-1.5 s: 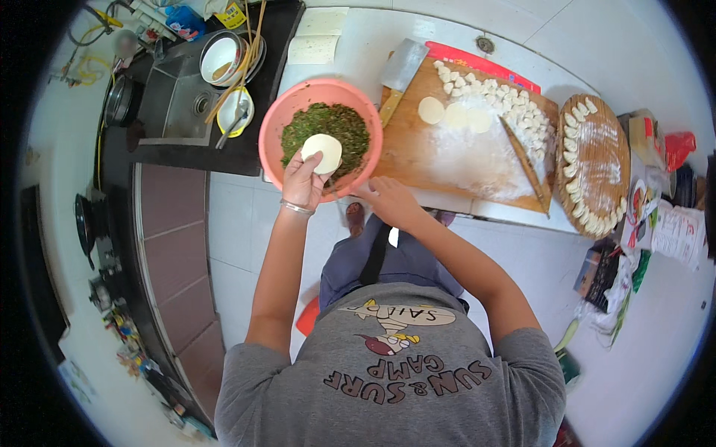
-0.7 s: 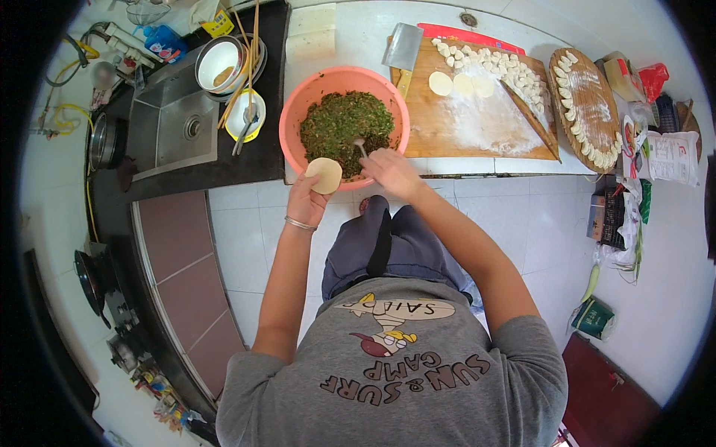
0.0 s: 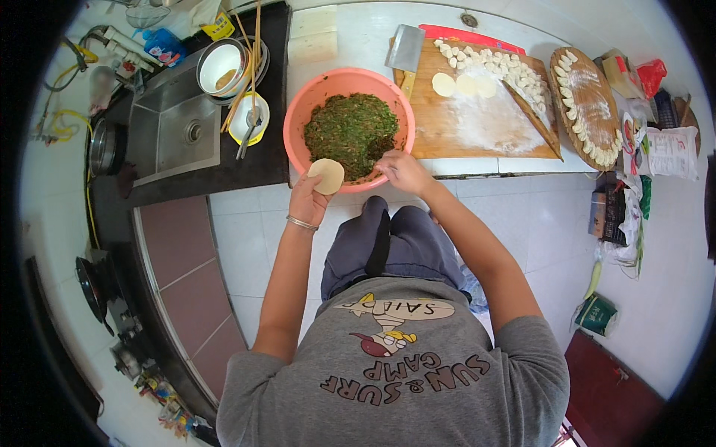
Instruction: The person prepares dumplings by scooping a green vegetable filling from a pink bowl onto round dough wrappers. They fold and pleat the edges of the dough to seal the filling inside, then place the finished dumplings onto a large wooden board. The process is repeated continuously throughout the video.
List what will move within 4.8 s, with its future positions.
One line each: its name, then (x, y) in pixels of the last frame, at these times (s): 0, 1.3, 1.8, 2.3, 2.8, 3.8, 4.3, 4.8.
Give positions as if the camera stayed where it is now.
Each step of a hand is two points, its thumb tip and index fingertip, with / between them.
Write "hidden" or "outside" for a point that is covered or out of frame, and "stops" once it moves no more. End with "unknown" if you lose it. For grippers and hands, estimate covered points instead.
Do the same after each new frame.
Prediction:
round dough wrapper / dumpling: (326, 175) (381, 147) (384, 145) (378, 149) (344, 148) (325, 165) (358, 145) (343, 141)
metal spoon: (377, 168) (426, 147) (425, 155) (433, 142) (433, 144) (388, 160) (402, 144) (412, 132)
left hand: (318, 176)/(322, 163) (351, 123)/(387, 126) (355, 121)/(394, 127) (350, 127)/(386, 129) (316, 133)/(344, 129) (299, 154)/(320, 147) (325, 128)/(359, 124) (314, 126)/(341, 119)
right hand: (381, 168)/(380, 169) (444, 150)/(429, 146) (447, 153)/(434, 155) (463, 136)/(450, 138) (428, 141)/(423, 142) (398, 146)/(392, 152) (420, 142)/(409, 143) (431, 135)/(421, 132)

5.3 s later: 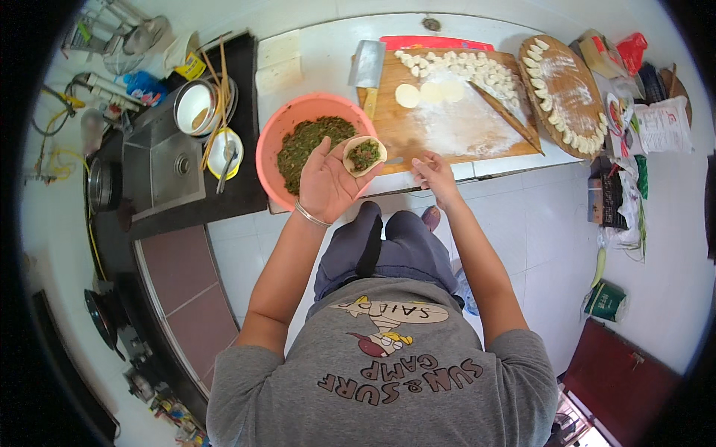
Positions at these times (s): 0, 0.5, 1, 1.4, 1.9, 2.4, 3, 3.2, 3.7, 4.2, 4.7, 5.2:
round dough wrapper / dumpling: (364, 155) (488, 160) (531, 164) (544, 168) (557, 153) (541, 144) (538, 144) (536, 145) stops
left hand: (328, 137)/(368, 134) (461, 128)/(495, 142) (524, 141)/(537, 152) (539, 144)/(548, 154) (541, 128)/(558, 139) (529, 118)/(543, 131) (524, 119)/(543, 131) (522, 119)/(541, 133) (525, 122)/(543, 137) stops
right hand: (415, 160)/(419, 152) (497, 187)/(501, 177) (542, 172)/(547, 167) (552, 167)/(557, 160) (571, 165)/(576, 153) (552, 153)/(559, 148) (548, 152)/(552, 148) stops

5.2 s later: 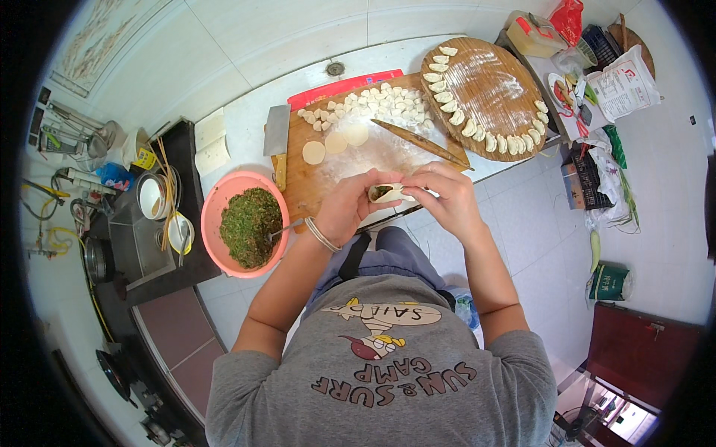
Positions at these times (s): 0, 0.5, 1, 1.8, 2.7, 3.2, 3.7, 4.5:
round dough wrapper / dumpling: (388, 192) (386, 192) (385, 194) (396, 180) (398, 190) (398, 193) (400, 198) (403, 198)
left hand: (372, 172)/(399, 176) (373, 171)/(398, 175) (375, 174)/(397, 178) (368, 168)/(407, 166) (381, 182)/(409, 177) (383, 182)/(409, 182) (384, 184)/(410, 187) (377, 172)/(410, 175)

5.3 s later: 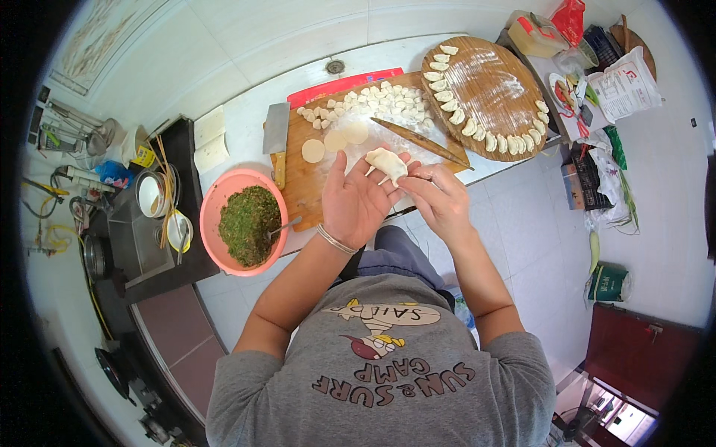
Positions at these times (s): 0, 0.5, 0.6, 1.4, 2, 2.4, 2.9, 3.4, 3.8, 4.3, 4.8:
round dough wrapper / dumpling: (387, 164) (389, 160) (389, 162) (391, 170) (395, 174) (397, 179) (408, 185) (411, 189) (412, 195) stops
left hand: (339, 150)/(390, 145) (342, 154)/(385, 141) (343, 155)/(385, 141) (351, 155)/(394, 150) (358, 154)/(401, 155) (368, 162)/(403, 159) (384, 164)/(413, 164) (388, 162)/(420, 167) (405, 166)/(424, 165) (395, 160)/(426, 170) (400, 162)/(428, 179)
right hand: (409, 188)/(406, 178) (409, 173)/(413, 171) (409, 173)/(414, 171) (418, 179)/(416, 172) (425, 182)/(416, 173) (420, 183)/(416, 174) (425, 187)/(419, 176) (428, 182)/(425, 178) (422, 182)/(422, 175) (427, 183)/(421, 178) (429, 186)/(414, 174)

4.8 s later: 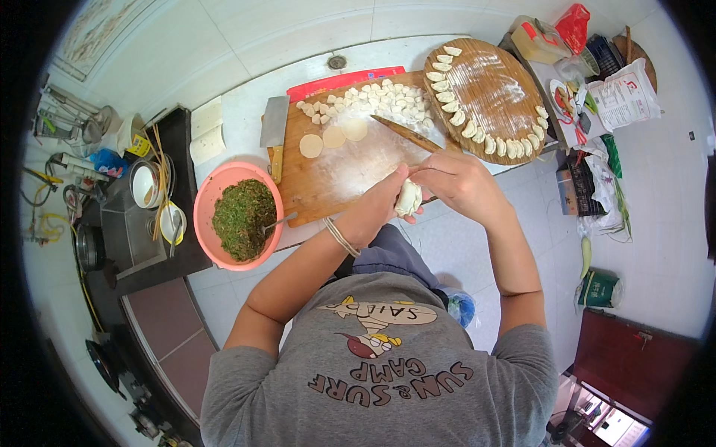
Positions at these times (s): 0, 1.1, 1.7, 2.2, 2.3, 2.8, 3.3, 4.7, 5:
round dough wrapper / dumpling: (408, 197) (474, 164) (541, 103) (531, 102) (533, 103) stops
round dough wrapper: (311, 145) (311, 145) (311, 145) (311, 145) (311, 145) (311, 145) (309, 150) (221, 255) (221, 255)
left hand: (402, 162)/(428, 179) (449, 139)/(472, 154) (492, 117)/(503, 131) (488, 108)/(499, 120) (486, 107)/(497, 119) (394, 134)/(395, 137) (308, 155)/(298, 145) (213, 255)/(222, 242) (215, 253)/(223, 242)
right hand: (430, 187)/(415, 174) (469, 173)/(476, 160) (542, 109)/(540, 101) (533, 108)/(530, 100) (535, 106)/(532, 97) (473, 98)/(470, 89) (396, 143)/(395, 135) (273, 232)/(270, 226) (273, 248)/(274, 244)

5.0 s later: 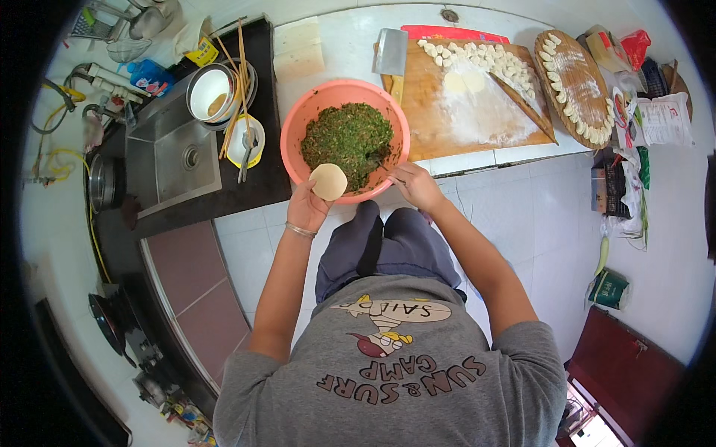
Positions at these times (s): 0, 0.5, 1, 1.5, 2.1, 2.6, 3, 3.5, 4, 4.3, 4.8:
metal spoon: (386, 168) (393, 165) (419, 147) (410, 154) (416, 149) (406, 155) (414, 148) (421, 143) (406, 158) (401, 168) (399, 174)
round dough wrapper: (328, 181) (323, 176) (364, 155) (360, 150) (353, 157) (364, 154) stops
left hand: (311, 180)/(323, 169) (307, 172)/(319, 163) (332, 142)/(360, 136) (329, 138)/(361, 133) (325, 142)/(357, 139) (329, 139)/(367, 139) (329, 141)/(368, 138) (326, 141)/(361, 135) stops
right hand: (391, 180)/(392, 176) (411, 154)/(406, 161) (452, 143)/(439, 143) (437, 156)/(429, 153) (448, 153)/(439, 150) (438, 151)/(429, 150) (449, 148)/(439, 146) (450, 157)/(443, 154) (424, 176)/(420, 170) (413, 189)/(415, 179) (411, 198)/(414, 184)

